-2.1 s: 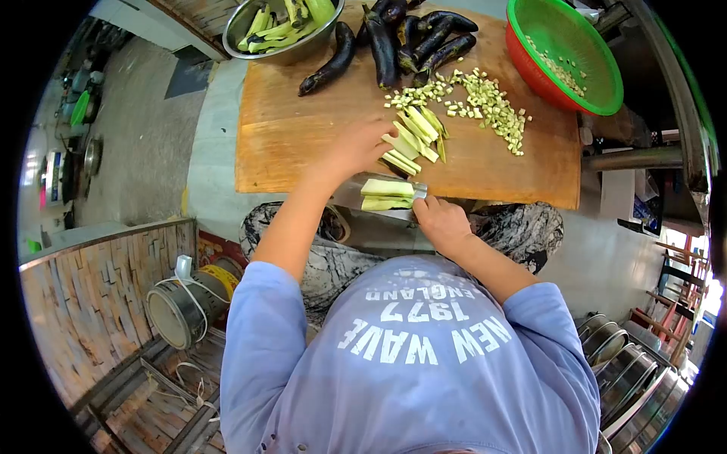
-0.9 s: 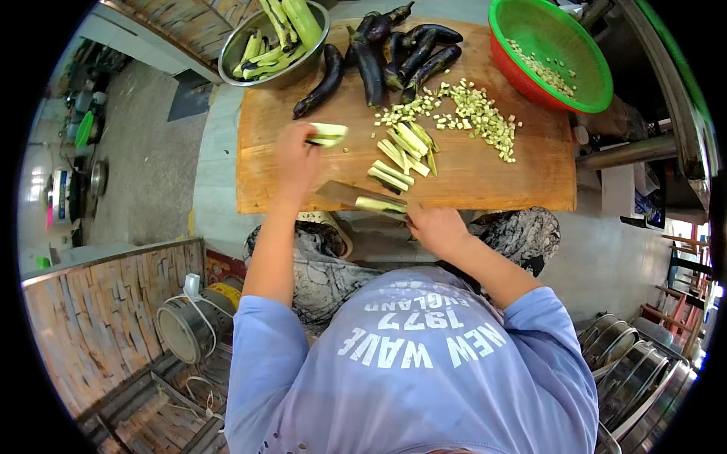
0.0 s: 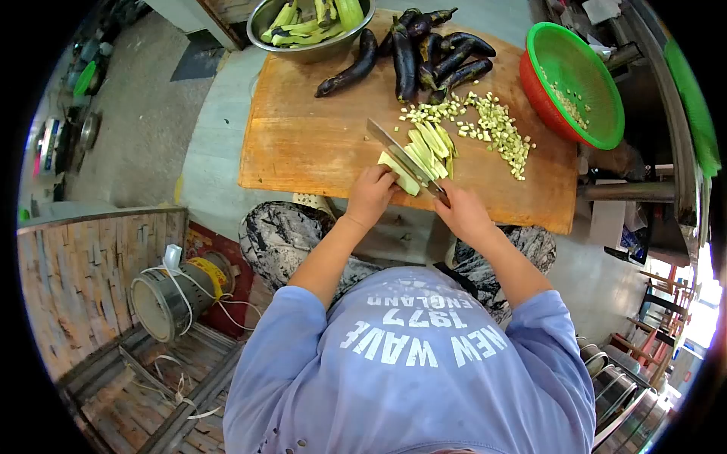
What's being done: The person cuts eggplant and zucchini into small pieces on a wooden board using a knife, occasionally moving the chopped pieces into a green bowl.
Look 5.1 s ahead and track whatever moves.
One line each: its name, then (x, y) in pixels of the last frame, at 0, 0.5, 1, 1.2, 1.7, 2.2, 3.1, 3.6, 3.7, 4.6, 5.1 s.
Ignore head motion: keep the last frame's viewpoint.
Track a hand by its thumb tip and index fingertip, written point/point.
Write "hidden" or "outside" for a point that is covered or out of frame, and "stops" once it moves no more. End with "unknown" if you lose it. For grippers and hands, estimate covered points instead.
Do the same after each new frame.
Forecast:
steel cleaver: (402, 157) (399, 160) (398, 163) (395, 169) (407, 148) (411, 188) (440, 247) (476, 181) (468, 171) (444, 135) (431, 138)
bunch of eggplant strips: (431, 148) (431, 148) (431, 148) (431, 148) (431, 148) (430, 154) (418, 163) (415, 154) (416, 154) (411, 146) (412, 146)
left hand: (394, 188)/(395, 175) (394, 188)/(394, 178) (395, 187)/(392, 177) (395, 188)/(392, 178) (376, 154)/(377, 145) (411, 180)/(415, 181) (431, 173)/(466, 144) (419, 179)/(428, 124) (426, 179)/(426, 120) (425, 162)/(403, 128) (422, 167)/(401, 135)
right hand: (438, 200)/(440, 191) (435, 205)/(437, 196) (436, 207)/(441, 204) (435, 211)/(441, 206) (445, 202)/(452, 191) (434, 221)/(440, 212) (476, 291)/(483, 279) (472, 237)/(477, 220) (466, 224)/(470, 208) (461, 187)/(469, 180) (451, 186)/(459, 180)

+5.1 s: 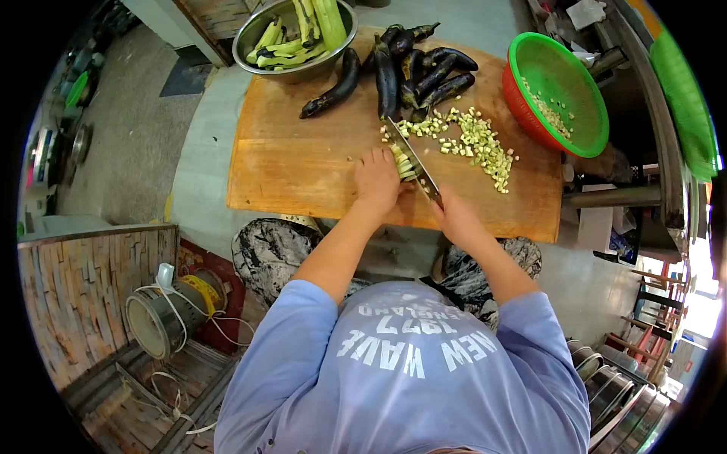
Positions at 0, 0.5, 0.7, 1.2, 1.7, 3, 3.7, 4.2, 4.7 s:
steel cleaver: (412, 158) (416, 163) (407, 157) (408, 161) (408, 165) (398, 168) (399, 155) (386, 161) (391, 166)
bunch of eggplant strips: (395, 165) (396, 165) (396, 165) (394, 166) (392, 167) (386, 176) (384, 180) (388, 187) (388, 188)
left hand: (405, 185)/(384, 155) (408, 185)/(383, 156) (407, 188)/(382, 153) (399, 185)/(379, 154) (398, 186)/(377, 150) (391, 188)/(380, 162) (386, 186)/(378, 170) stops
right hand: (434, 204)/(441, 198) (438, 213)/(445, 206) (429, 202)/(435, 195) (429, 206)/(436, 199) (433, 213)/(441, 205) (427, 218)/(434, 210) (421, 208)/(428, 202) (412, 207)/(418, 198) (423, 216)/(428, 205)

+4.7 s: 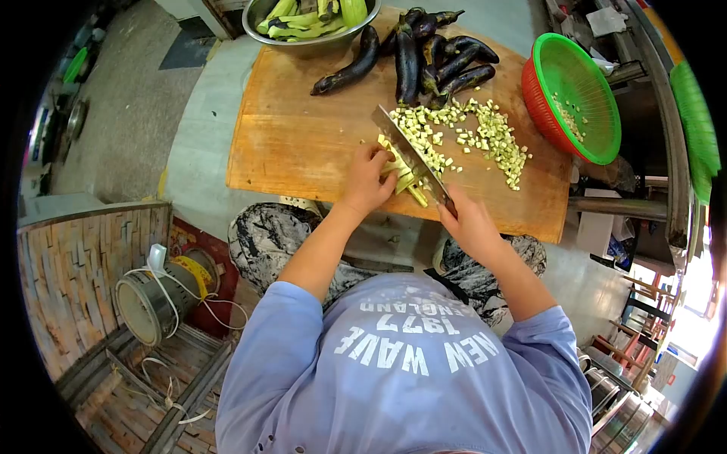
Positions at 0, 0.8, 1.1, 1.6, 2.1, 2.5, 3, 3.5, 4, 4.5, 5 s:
steel cleaver: (410, 153) (403, 148) (403, 150) (412, 149) (395, 153) (402, 165) (401, 158) (393, 156) (405, 152) (386, 171) (396, 160)
bunch of eggplant strips: (401, 175) (393, 166) (391, 165) (396, 173) (397, 179) (395, 179) (391, 180) (393, 188) hidden hidden hidden
left hand: (395, 173)/(391, 158) (419, 207)/(423, 200) (415, 203)/(414, 195) (389, 162)/(379, 149) (386, 166)/(382, 154) (387, 173)/(381, 158) (388, 179)/(378, 164) (386, 177)/(378, 161) (395, 198)/(393, 190) (340, 164)/(336, 161) (373, 181)/(372, 168)
right hand: (440, 208)/(446, 197) (433, 193)/(438, 186) (432, 195)/(438, 189) (441, 202)/(445, 197) (424, 203)/(429, 196) (435, 214)/(441, 208) (432, 210)/(439, 204) (421, 204)/(429, 199) (430, 205)/(435, 197) (419, 221)/(426, 216) (428, 203)/(433, 200)

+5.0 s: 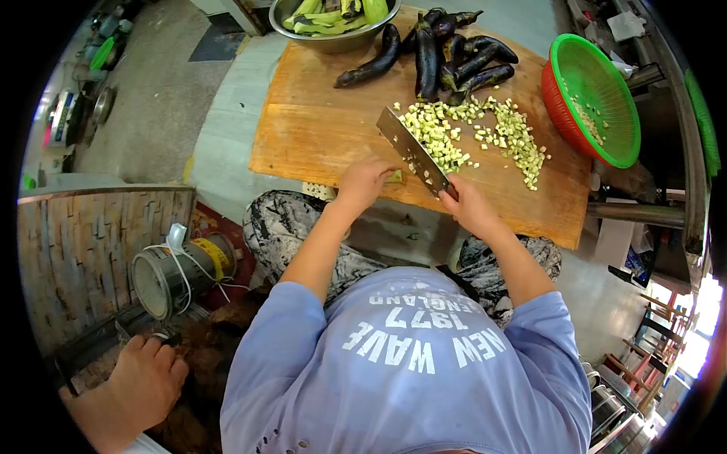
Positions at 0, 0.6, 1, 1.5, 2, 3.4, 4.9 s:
steel cleaver: (412, 151) (375, 154) (375, 153) (379, 151) (439, 113) (435, 149) (416, 159)
left hand: (389, 172)/(389, 159) (381, 176)/(380, 174) (381, 176)/(379, 173) (377, 163)/(379, 147) (392, 146)/(396, 139) (388, 182)/(394, 152) (397, 174)/(391, 161)
right hand: (442, 195)/(447, 193) (419, 187)/(424, 182) (415, 189)/(419, 184) (431, 198)/(427, 179) (451, 171)/(453, 174) (455, 200)/(456, 203) (447, 205)/(455, 202)

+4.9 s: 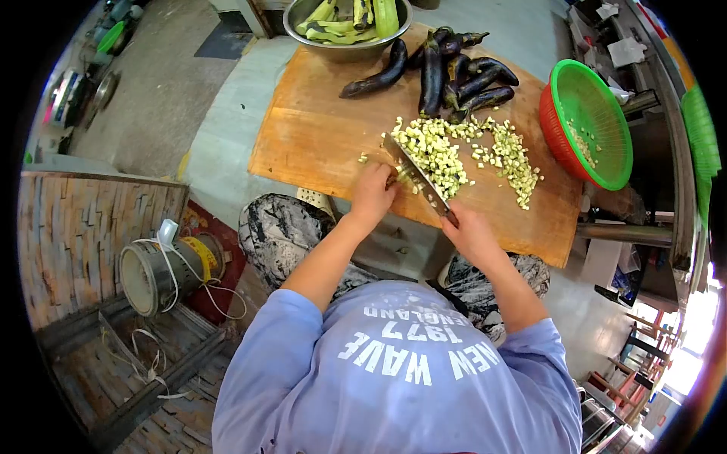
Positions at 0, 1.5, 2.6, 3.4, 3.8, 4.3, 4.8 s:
steel cleaver: (416, 173) (386, 177) (525, 170) (571, 209) (560, 231) (554, 234) (548, 232)
pile of diced eggplant: (459, 153) (459, 153) (546, 149) (543, 169) (539, 164) (510, 154) (505, 154)
left hand: (395, 186)/(391, 174) (358, 172)/(351, 164) (542, 208)/(552, 196) (528, 214)/(541, 185) (537, 227)/(547, 196) (506, 187)/(528, 169) (398, 79)/(397, 61)
right hand: (443, 219)/(450, 217) (419, 219)/(426, 221) (535, 233)/(530, 218) (553, 255)/(556, 232) (551, 268)/(549, 256) (548, 282)/(542, 284) (548, 287)/(541, 272)

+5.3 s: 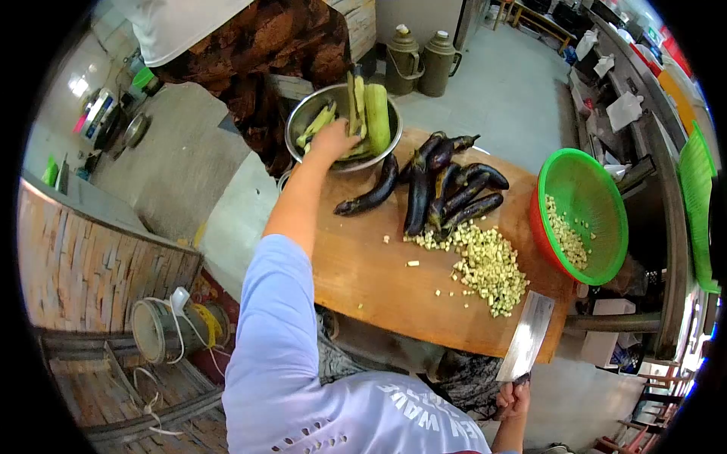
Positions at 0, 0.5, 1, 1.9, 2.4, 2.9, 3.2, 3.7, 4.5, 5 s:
steel cleaver: (526, 336) (522, 334) (461, 326) (418, 290) (423, 292) (432, 280) (423, 293) (407, 315) (409, 312) (396, 294)
peeled eggplant with dark stripes: (357, 104) (347, 106) (404, 302) (398, 302) (393, 309) (402, 298) (401, 298) (399, 305) (398, 301) (394, 301)
left hand: (354, 139)/(344, 125) (340, 129)/(346, 128) (375, 314)/(379, 292) (372, 315)/(376, 293) (370, 305)/(390, 289) (387, 309)/(392, 288) (393, 306)/(389, 288) (394, 313)/(390, 295) stops
right hand: (521, 388)/(516, 371) (516, 386)/(511, 372) (461, 383)/(466, 375) (421, 343)/(430, 337) (432, 339)/(436, 329) (438, 324)/(445, 318) (438, 334)/(446, 325) (436, 361)/(444, 354) (436, 354)/(442, 348) (420, 330)/(425, 326)

